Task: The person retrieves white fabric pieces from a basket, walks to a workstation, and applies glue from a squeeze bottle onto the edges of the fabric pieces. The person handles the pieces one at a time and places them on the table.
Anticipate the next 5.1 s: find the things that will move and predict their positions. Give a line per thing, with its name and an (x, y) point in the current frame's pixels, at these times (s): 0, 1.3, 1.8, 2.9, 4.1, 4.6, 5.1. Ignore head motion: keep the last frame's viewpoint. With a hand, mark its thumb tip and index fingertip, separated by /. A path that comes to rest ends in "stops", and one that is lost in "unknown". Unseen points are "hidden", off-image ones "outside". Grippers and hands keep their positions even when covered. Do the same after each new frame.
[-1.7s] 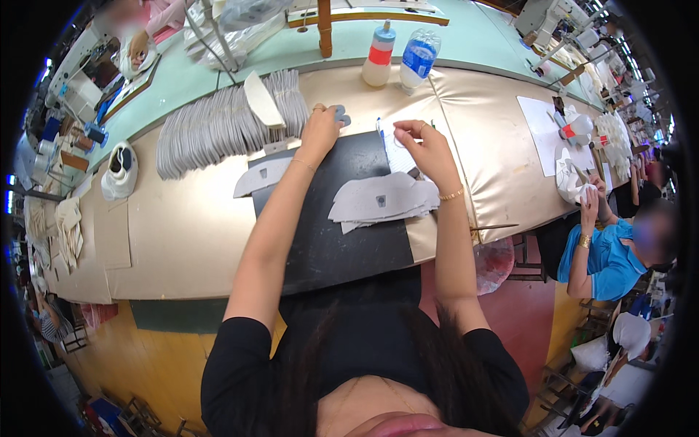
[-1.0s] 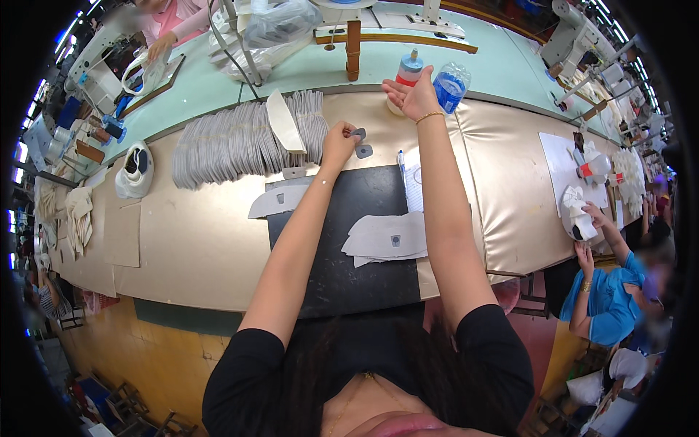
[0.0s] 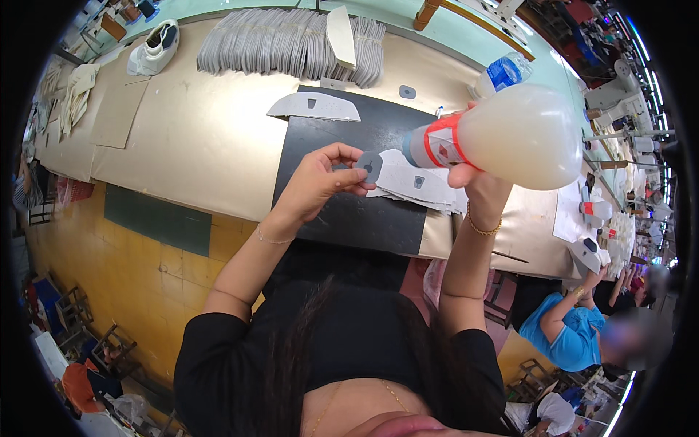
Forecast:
glue squeeze bottle with red label: (486, 139) (525, 123) (528, 134) (499, 124) (532, 168) (525, 207) (507, 221)
small gray patch: (369, 167) (391, 185) (379, 182) (394, 199) (397, 196) (393, 169) (401, 170)
left hand: (364, 171)/(364, 159) (385, 186)/(389, 184) (374, 183)/(377, 181) (390, 200)/(391, 194) (393, 194)/(395, 193) (385, 168)/(385, 170) (394, 173)/(392, 172)
right hand: (442, 181)/(474, 106) (533, 123)/(527, 96) (505, 145)/(524, 108) (534, 128)/(488, 97) (499, 191)/(514, 133) (528, 253)/(525, 154) (476, 272)/(488, 177)

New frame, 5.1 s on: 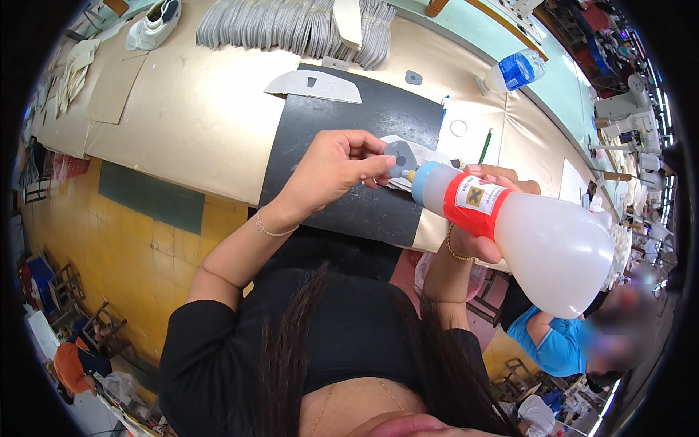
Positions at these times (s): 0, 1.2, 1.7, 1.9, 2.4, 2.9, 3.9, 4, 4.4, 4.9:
glue squeeze bottle with red label: (510, 224) (525, 191) (536, 196) (537, 196) (566, 195) (551, 182) (551, 186) (563, 206) (536, 209) (531, 199)
small gray patch: (400, 158) (409, 146) (385, 95) stops
small gray patch: (413, 78) (413, 78) (413, 78) (414, 79) (420, 101) (434, 153) (428, 160) (428, 155) (424, 147) (421, 147)
left hand: (393, 161)/(391, 160) (401, 142)/(398, 141) (396, 77)/(394, 66) (407, 80)/(407, 68) (440, 103)/(436, 101) (430, 155)/(426, 151) (424, 158)/(421, 157) (424, 152)/(420, 151) (421, 147)/(413, 142) (418, 147)/(409, 142)
right hand: (473, 276)/(494, 174) (526, 231)/(514, 157) (545, 220)/(517, 167) (546, 221)/(514, 168) (570, 217)/(564, 163) (521, 202)/(555, 144) (524, 199)/(559, 149) (538, 228)/(567, 157) (514, 238)/(537, 157) (519, 230)/(526, 157)

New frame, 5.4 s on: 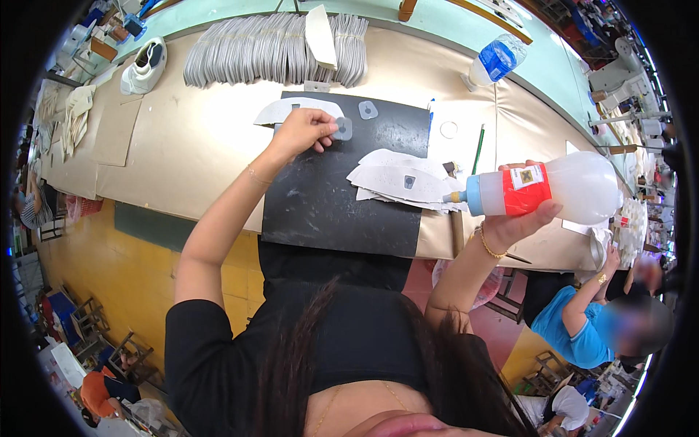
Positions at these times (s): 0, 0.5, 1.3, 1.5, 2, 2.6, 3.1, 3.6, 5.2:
glue squeeze bottle with red label: (543, 189) (547, 204) (557, 235) (557, 236) (550, 224) (548, 237) (551, 236) (541, 211) (536, 216)
small gray patch: (342, 129) (360, 109) (387, 83) stops
small stack of white fabric pieces: (403, 179) (403, 179) (413, 193) (406, 196) (246, 220) (307, 193) stops
curved white fabric piece: hidden hidden hidden hidden (435, 193) (449, 194) (437, 163) (410, 157) (402, 164)
left hand: (338, 124)/(338, 126) (405, 112)/(399, 89) (393, 208)/(400, 164) (395, 207)/(401, 161) (271, 218)/(279, 181) (431, 198)/(432, 181) (434, 144)/(437, 141) (383, 156)/(399, 139) (379, 168)/(404, 159)
right hand: (560, 207)/(529, 161) (564, 219)/(539, 178) (577, 252)/(563, 212) (576, 254)/(561, 213) (568, 239)/(553, 202) (565, 252)/(552, 217) (568, 253)/(555, 214) (540, 246)/(554, 170) (494, 233)/(526, 160)

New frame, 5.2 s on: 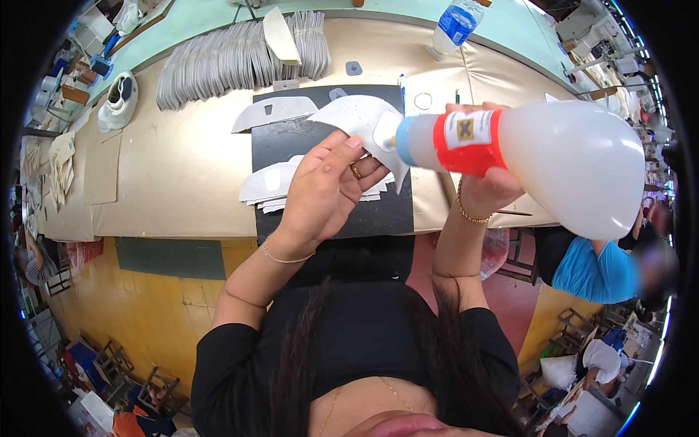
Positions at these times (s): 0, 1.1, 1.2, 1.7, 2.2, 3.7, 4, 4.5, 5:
glue squeeze bottle with red label: (519, 151) (524, 152) (520, 154) (513, 136) (523, 125) (494, 142) (458, 142) (439, 138) (440, 124)
curved white fabric piece: (371, 126) (378, 120) (379, 121) (370, 120) (180, 125) (177, 138) stops
curved white fabric piece: (273, 181) (273, 181) (273, 181) (273, 181) (273, 181) (339, 175) (334, 183) (340, 186) (345, 185)
left hand: (354, 138)/(378, 126) (360, 131)/(381, 117) (363, 133)/(384, 118) (363, 137)/(384, 123) (179, 140)/(181, 129) (330, 192)/(317, 177) (333, 192)/(332, 175) (344, 197)/(350, 168) (347, 194)/(355, 160)
right hand: (478, 173)/(497, 100) (509, 184)/(493, 100) (493, 183)/(482, 95) (490, 165)/(491, 86) (537, 147)/(525, 99) (510, 161)/(485, 112) (455, 163)/(454, 111) (418, 158)/(432, 114) (400, 149)/(418, 108)

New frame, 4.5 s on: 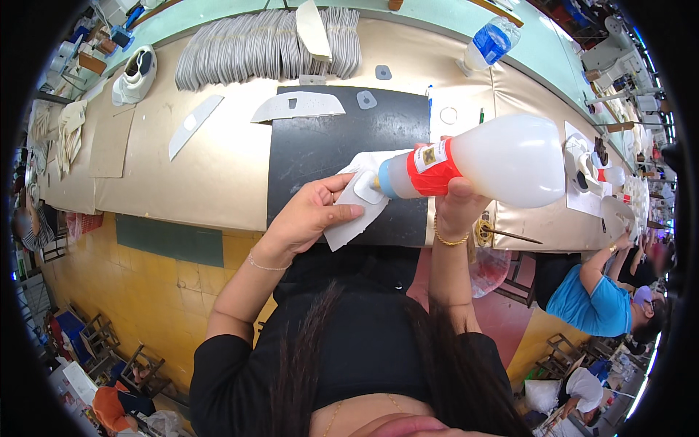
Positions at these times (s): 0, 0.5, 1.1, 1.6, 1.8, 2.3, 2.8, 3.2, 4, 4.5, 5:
glue squeeze bottle with red label: (470, 165) (477, 153) (490, 159) (508, 159) (506, 153) (486, 158) (531, 161) (525, 170) (480, 162) (481, 152) (483, 147)
curved white fabric piece: (362, 199) (369, 200) (369, 189) (371, 188) (374, 189) (366, 193) (206, 147) stops
curved white fabric piece: hidden hidden hidden hidden hidden hidden hidden (360, 173) (368, 197) (376, 198) (376, 196)
left hand: (364, 211)/(373, 180) (370, 210)/(379, 174) (367, 197)/(375, 157) (364, 197)/(372, 153) (366, 202)/(376, 157) (359, 199)/(370, 156) (192, 165)/(180, 147) (357, 187)/(346, 155) (373, 205)/(380, 177) (380, 208)/(390, 173) (378, 205)/(388, 166)
right hand: (448, 183)/(464, 138) (435, 173)/(455, 132) (444, 181)/(452, 131) (470, 177)/(488, 132) (469, 175)/(486, 126) (470, 197)/(461, 106) (557, 202)/(520, 123) (547, 206)/(506, 125) (454, 176)/(470, 142) (447, 172)/(470, 133) (441, 167)/(457, 126)

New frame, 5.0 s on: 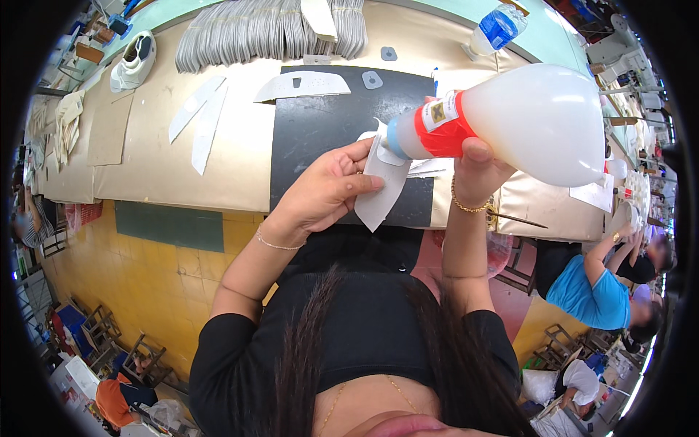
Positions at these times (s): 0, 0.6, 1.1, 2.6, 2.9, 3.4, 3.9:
glue squeeze bottle with red label: (494, 125) (511, 136) (525, 129) (542, 164) (546, 169) (552, 174) (540, 166)
curved white fabric piece: (383, 175) (382, 168) (392, 174) (242, 101) stops
left hand: (387, 183)/(396, 145) (380, 177)/(387, 131) (384, 191)/(395, 140) outside outside/(508, 430) (385, 194)/(386, 179) (354, 171)/(345, 147)
right hand: (453, 143)/(468, 104) (466, 152)/(482, 111) (499, 149)/(528, 104) (562, 202)/(523, 125) (555, 207)/(518, 125) (532, 203)/(528, 134) (546, 192)/(523, 124)

